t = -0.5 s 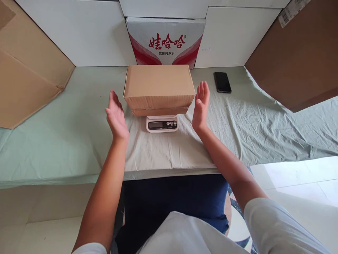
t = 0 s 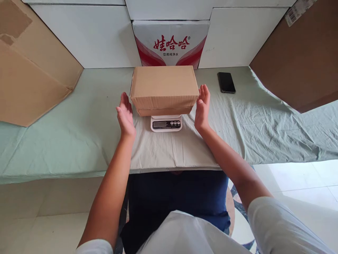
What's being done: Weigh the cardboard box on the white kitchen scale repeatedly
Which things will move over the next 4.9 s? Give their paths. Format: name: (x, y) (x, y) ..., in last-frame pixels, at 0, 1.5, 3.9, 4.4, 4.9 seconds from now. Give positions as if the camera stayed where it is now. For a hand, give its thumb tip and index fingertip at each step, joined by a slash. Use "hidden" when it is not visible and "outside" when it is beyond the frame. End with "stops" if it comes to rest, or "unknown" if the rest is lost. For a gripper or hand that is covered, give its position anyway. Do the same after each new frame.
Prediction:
small brown cardboard box: (165, 90) (161, 80) (163, 71) (161, 65) (164, 90)
left hand: (114, 108)/(125, 91) (116, 101)/(135, 87) (130, 70)/(146, 72) (117, 89)/(134, 77) (125, 111)/(142, 101)
right hand: (199, 101)/(201, 82) (191, 95)/(185, 75) (184, 72)/(177, 69) (191, 80)/(188, 63) (189, 103)/(187, 86)

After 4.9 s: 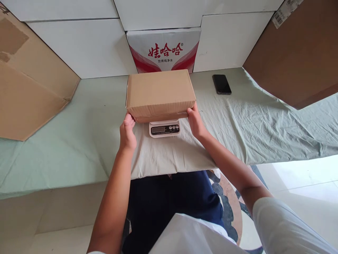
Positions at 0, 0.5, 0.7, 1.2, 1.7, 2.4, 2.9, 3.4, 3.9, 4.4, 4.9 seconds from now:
small brown cardboard box: (161, 96) (160, 97) (160, 96) (160, 97) (160, 97) (160, 96) (160, 95) (157, 67) (158, 77) (159, 79) (159, 79)
left hand: (122, 119)/(139, 107) (123, 119)/(138, 107) (123, 119)/(137, 107) (116, 120)/(125, 100) (116, 119)/(127, 102) (118, 119)/(130, 102) (124, 119)/(137, 102) (104, 74)/(132, 72) (121, 80)/(137, 81) (101, 91)/(123, 80) (118, 82)/(134, 81)
right hand: (186, 107)/(183, 91) (186, 106)/(182, 92) (186, 107)/(182, 92) (199, 102)/(196, 85) (196, 105)/(192, 89) (193, 106)/(189, 90) (187, 109)/(185, 90) (183, 74)/(178, 58) (177, 81)/(176, 69) (190, 75)/(186, 70) (182, 82)/(176, 76)

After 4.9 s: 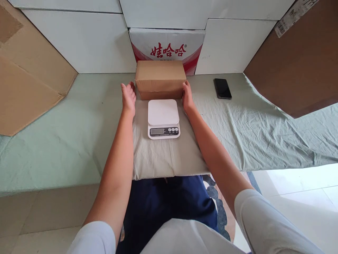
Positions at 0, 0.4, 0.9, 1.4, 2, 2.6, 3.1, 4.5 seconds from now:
small brown cardboard box: (161, 80) (160, 76) (158, 76) (162, 97) stops
left hand: (118, 79)/(134, 79) (126, 78)/(138, 79) (116, 95)/(133, 84) (121, 122)/(137, 106) (120, 121)/(138, 106) (110, 120)/(124, 101) (111, 121)/(126, 102) (118, 121)/(131, 103)
right hand: (184, 84)/(178, 77) (179, 84)/(175, 76) (186, 92)/(187, 69) (188, 118)/(189, 97) (187, 116)/(188, 95) (196, 114)/(198, 95) (198, 112)/(196, 96) (196, 111)/(189, 99)

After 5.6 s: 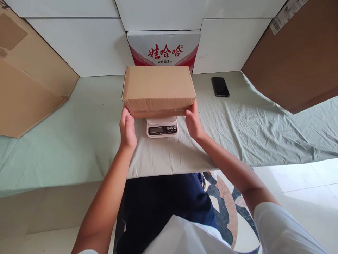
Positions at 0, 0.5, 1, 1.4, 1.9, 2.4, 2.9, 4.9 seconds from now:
small brown cardboard box: (159, 92) (156, 70) (158, 80) stops
left hand: (126, 115)/(133, 97) (126, 74)/(136, 75) (134, 81)/(141, 81) (110, 81)/(120, 81) (126, 79)/(137, 80) (129, 80)/(140, 83) (130, 83)/(139, 86) (131, 85)/(140, 88)
right hand: (186, 110)/(186, 88) (177, 74)/(178, 66) (175, 84)/(178, 77) (183, 81)/(188, 76) (178, 84)/(177, 77) (174, 85)/(175, 76) (172, 87)/(174, 78) (171, 87)/(175, 79)

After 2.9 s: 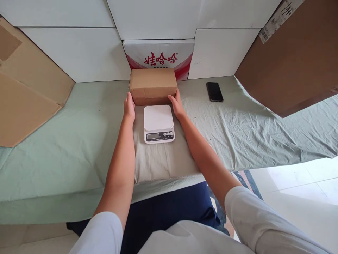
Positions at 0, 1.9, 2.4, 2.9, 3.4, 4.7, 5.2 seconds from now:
small brown cardboard box: (153, 87) (153, 87) (155, 87) (147, 79) (154, 103) stops
right hand: (168, 94)/(171, 85) (167, 94)/(171, 85) (168, 94)/(172, 84) (170, 95)/(173, 78) (172, 123)/(178, 101) (190, 113)/(190, 99) (186, 113)/(185, 102)

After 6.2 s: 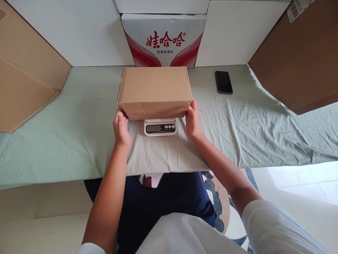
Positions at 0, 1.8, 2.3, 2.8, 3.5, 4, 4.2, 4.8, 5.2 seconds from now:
small brown cardboard box: (155, 93) (158, 72) (158, 73) (158, 73) (152, 62) (156, 91) stops
left hand: (119, 115)/(126, 100) (137, 81)/(139, 82) (111, 79)/(126, 74) (124, 75)/(139, 75) (106, 88)/(130, 77) (112, 119)/(131, 99) (112, 120)/(132, 102) (105, 120)/(126, 100) (106, 117)/(124, 97)
right hand: (187, 106)/(183, 94) (180, 70)/(177, 62) (194, 72)/(192, 68) unknown

